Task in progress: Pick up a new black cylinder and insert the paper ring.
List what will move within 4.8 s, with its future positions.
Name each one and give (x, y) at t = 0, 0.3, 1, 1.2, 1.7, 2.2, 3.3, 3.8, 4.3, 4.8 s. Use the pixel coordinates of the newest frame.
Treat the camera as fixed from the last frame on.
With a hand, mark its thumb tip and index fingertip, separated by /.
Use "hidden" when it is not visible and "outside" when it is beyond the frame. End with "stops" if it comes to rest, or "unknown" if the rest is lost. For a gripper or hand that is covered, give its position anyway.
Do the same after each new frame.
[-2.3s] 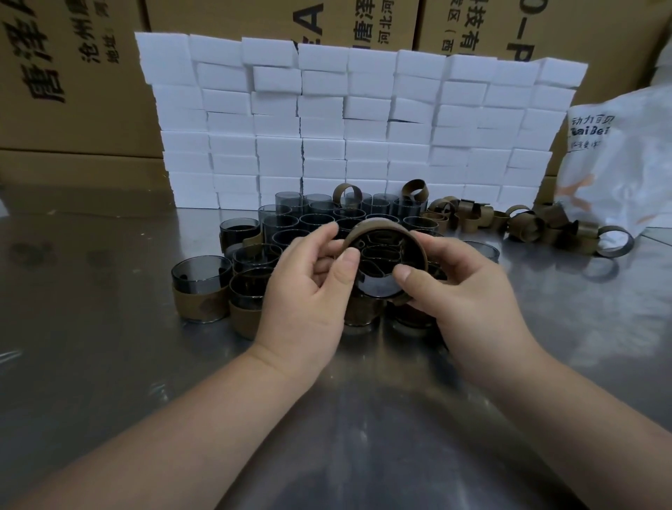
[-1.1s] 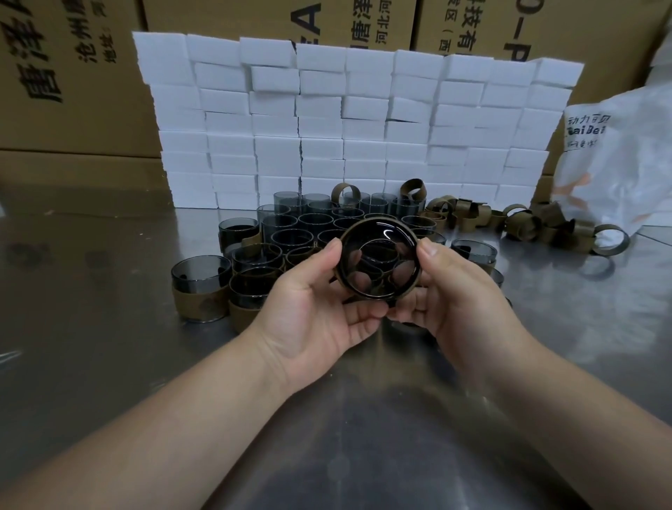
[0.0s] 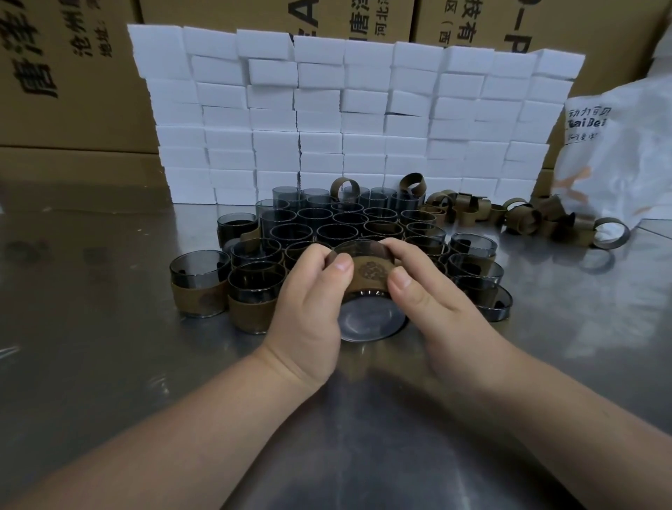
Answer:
smoky black glass cylinder: (366, 291) (368, 292) (370, 296) (373, 294) (372, 287) (400, 314) (400, 332) (395, 326) (373, 298) (388, 322)
brown paper ring: (366, 277) (368, 276) (369, 280) (372, 281) (371, 278) (400, 315) (400, 333) (395, 328) (373, 292) (388, 319)
left hand: (354, 256)/(352, 276) (356, 258)/(352, 282) (357, 263)/(353, 287) (354, 260)/(361, 283) (339, 251)/(369, 254) (373, 270)/(384, 296) (382, 272)/(371, 320) (380, 273)/(371, 319) (327, 250)/(349, 282) (373, 272)/(370, 313)
right hand: (383, 276)/(355, 252) (381, 275)/(357, 255) (376, 278)/(362, 259) (389, 272)/(360, 257) (383, 290)/(369, 250) (411, 247)/(397, 299) (416, 250)/(405, 321) (410, 251)/(400, 317) (423, 249)/(385, 243) (383, 279)/(392, 310)

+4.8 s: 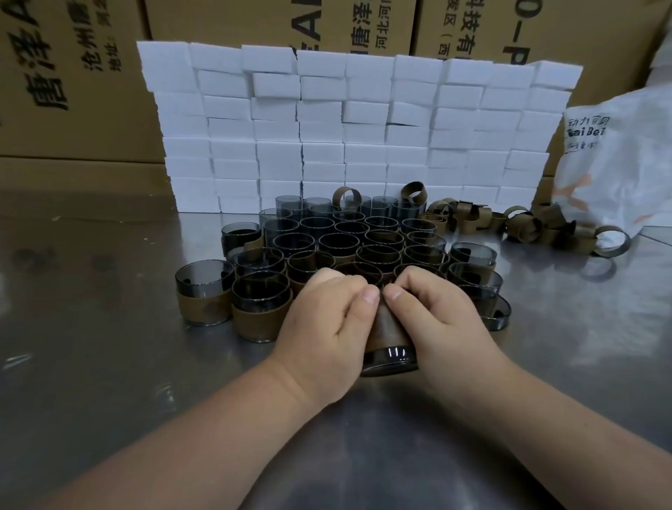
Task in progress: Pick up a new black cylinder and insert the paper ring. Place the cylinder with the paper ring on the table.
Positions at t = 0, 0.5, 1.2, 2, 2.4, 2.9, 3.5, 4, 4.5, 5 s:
smoky black glass cylinder: (387, 331) (387, 335) (405, 308) (369, 279) (377, 265) (463, 185) (447, 241) stops
brown paper ring: (387, 329) (387, 334) (406, 292) (366, 279) (371, 276) (457, 192) (446, 248) hidden hidden hidden
left hand: (372, 283)/(369, 323) (373, 281)/(357, 328) (419, 319)/(393, 239) (374, 284)/(364, 231) (381, 292)/(357, 215) (381, 308)/(373, 252) (376, 303)/(374, 255) (379, 307)/(382, 253) (382, 319)/(385, 285) (379, 322)/(376, 306)
right hand: (382, 289)/(391, 320) (386, 284)/(404, 324) (432, 248)/(402, 292) (374, 269)/(375, 236) (371, 287)/(385, 270) (461, 186)/(472, 197) (442, 235)/(455, 245) (497, 221)/(483, 215) (438, 224)/(438, 228) (445, 223)/(443, 229)

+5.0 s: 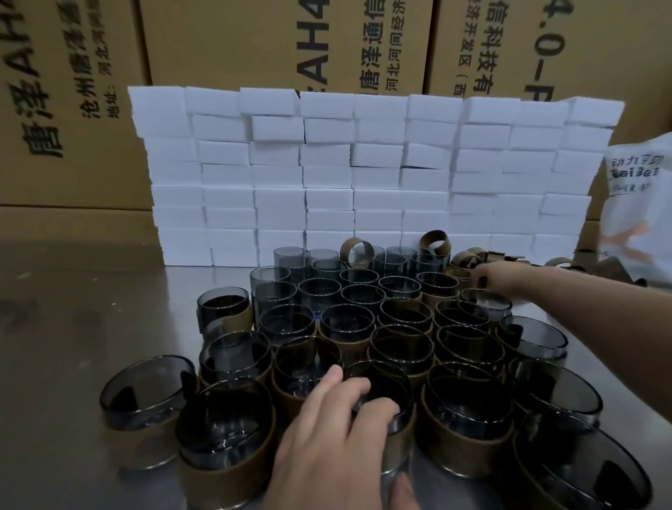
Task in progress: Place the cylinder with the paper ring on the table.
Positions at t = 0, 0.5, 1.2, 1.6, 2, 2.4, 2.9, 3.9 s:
smoky black glass cylinder: (319, 294) (319, 294) (319, 294) (319, 294) (303, 304) (304, 260) (379, 357) (349, 384)
brown paper ring: hidden (465, 265) (478, 244) (288, 259) (272, 278) (294, 220) (505, 273) (451, 405)
left hand: (412, 482)/(403, 435) (427, 476)/(413, 415) outside/(414, 457) (411, 458)/(429, 391) (389, 443)/(380, 368) (400, 421)/(378, 332) (425, 436)/(329, 304) (384, 417)/(301, 317)
right hand: (477, 281)/(475, 287) (473, 279)/(481, 277) (480, 221)/(470, 221) (294, 239)/(309, 254) (298, 273)/(289, 254) (312, 208)/(314, 230) (478, 299)/(450, 347) (446, 378)/(433, 386)

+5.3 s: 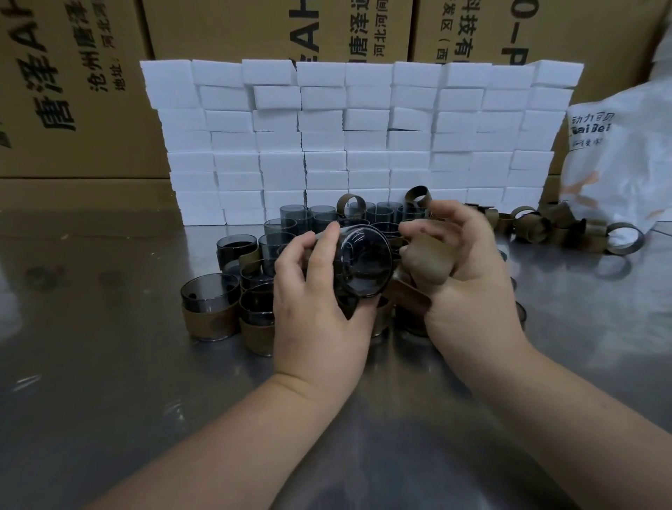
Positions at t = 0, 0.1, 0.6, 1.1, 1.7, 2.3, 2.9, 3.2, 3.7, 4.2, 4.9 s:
smoky black glass cylinder: (362, 262) (361, 263) (360, 263) (367, 263) (369, 248) (356, 248) (361, 249) (365, 258) (367, 258) (367, 262) (347, 276)
brown paper ring: (422, 271) (423, 273) (401, 287) (399, 289) (372, 272) (356, 261) (360, 254) (366, 253) (367, 251) (367, 257) (348, 265)
left hand: (370, 294)/(331, 221) (372, 292)/(331, 221) (373, 296)/(336, 221) (409, 322)/(367, 226) (348, 280)/(336, 230) (327, 261)/(325, 230) (328, 244)/(335, 236) (340, 248)/(344, 247) (340, 243)/(344, 251) (342, 238)/(339, 278) (305, 247)/(341, 231)
right hand: (396, 259)/(419, 210) (392, 256)/(425, 222) (398, 266)/(380, 246) (397, 270)/(376, 244) (358, 280)/(381, 211) (350, 303)/(374, 217) (377, 295)/(383, 227) (376, 287)/(381, 229) (377, 279)/(382, 227) (378, 276)/(379, 230) (355, 292)/(369, 220)

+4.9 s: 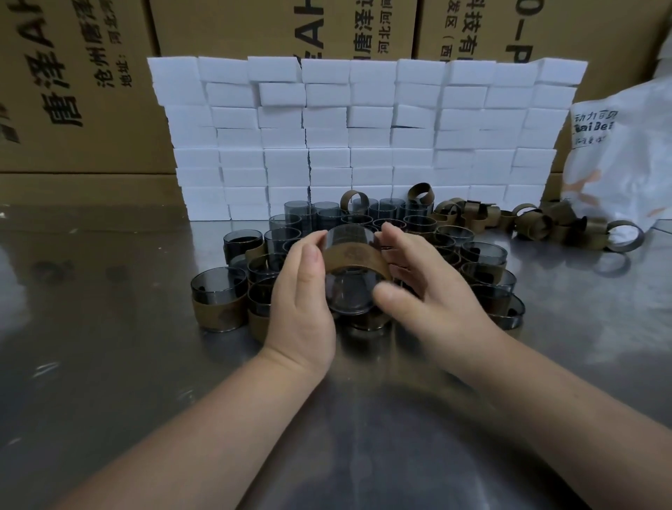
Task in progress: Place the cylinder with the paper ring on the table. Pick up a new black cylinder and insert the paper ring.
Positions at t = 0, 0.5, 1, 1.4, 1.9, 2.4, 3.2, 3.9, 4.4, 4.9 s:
smoky black glass cylinder: (353, 269) (386, 290) (385, 307) (387, 311) (388, 315) (389, 315) (391, 327) (387, 320) (386, 304) (386, 304)
brown paper ring: (354, 259) (389, 297) (386, 313) (387, 310) (388, 306) (389, 306) (391, 338) (387, 325) (385, 316) (385, 316)
left hand: (314, 241)/(347, 226) (364, 279)/(376, 248) (365, 283)/(370, 278) (367, 280)/(366, 293) (372, 272)/(362, 299) (367, 266)/(353, 301) (381, 290)/(384, 300) (387, 307)/(386, 263) (400, 328)/(379, 254) (403, 326)/(389, 257)
right hand: (360, 284)/(374, 216) (410, 255)/(380, 250) (397, 268)/(386, 278) (400, 266)/(393, 292) (401, 259)/(397, 295) (402, 255)/(395, 295) (381, 276)/(378, 301) (378, 281)/(373, 289) (435, 182)/(431, 187) (514, 244)/(536, 209)

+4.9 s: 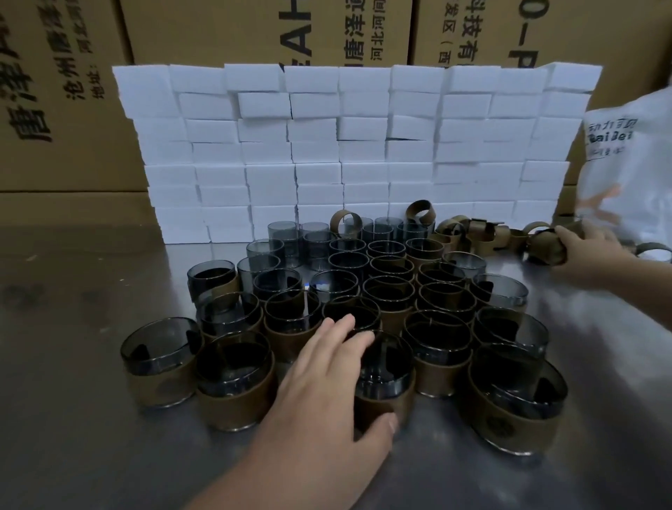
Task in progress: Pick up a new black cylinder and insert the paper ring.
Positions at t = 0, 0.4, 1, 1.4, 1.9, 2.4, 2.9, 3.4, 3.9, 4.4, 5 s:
smoky black glass cylinder: (259, 272) (259, 272) (259, 272) (259, 272) (259, 272) (269, 272) (279, 221) (330, 347) (318, 338) (383, 344) (382, 331)
brown paper ring: (546, 248) (541, 246) (535, 256) (527, 234) (432, 410) (415, 412) (424, 409) (409, 415) (375, 376) (407, 377) (374, 366)
left hand: (400, 401)/(381, 307) (402, 416)/(398, 341) (400, 410)/(393, 343) (403, 401)/(368, 298) (332, 244)/(346, 234) (288, 260)/(278, 267) (261, 215)/(281, 194) (278, 284)/(279, 310) (253, 317)/(294, 303) (412, 465)/(351, 276) (343, 377)/(345, 281)
right hand: (527, 271)/(551, 230) (527, 270)/(540, 250) (519, 286)/(541, 257) (541, 218)/(544, 242) (423, 383)/(415, 346) (432, 418)/(399, 361) (448, 379)/(404, 366) (395, 390)/(384, 398) (388, 337)/(382, 300) (427, 350)/(408, 297) (352, 398)/(398, 280)

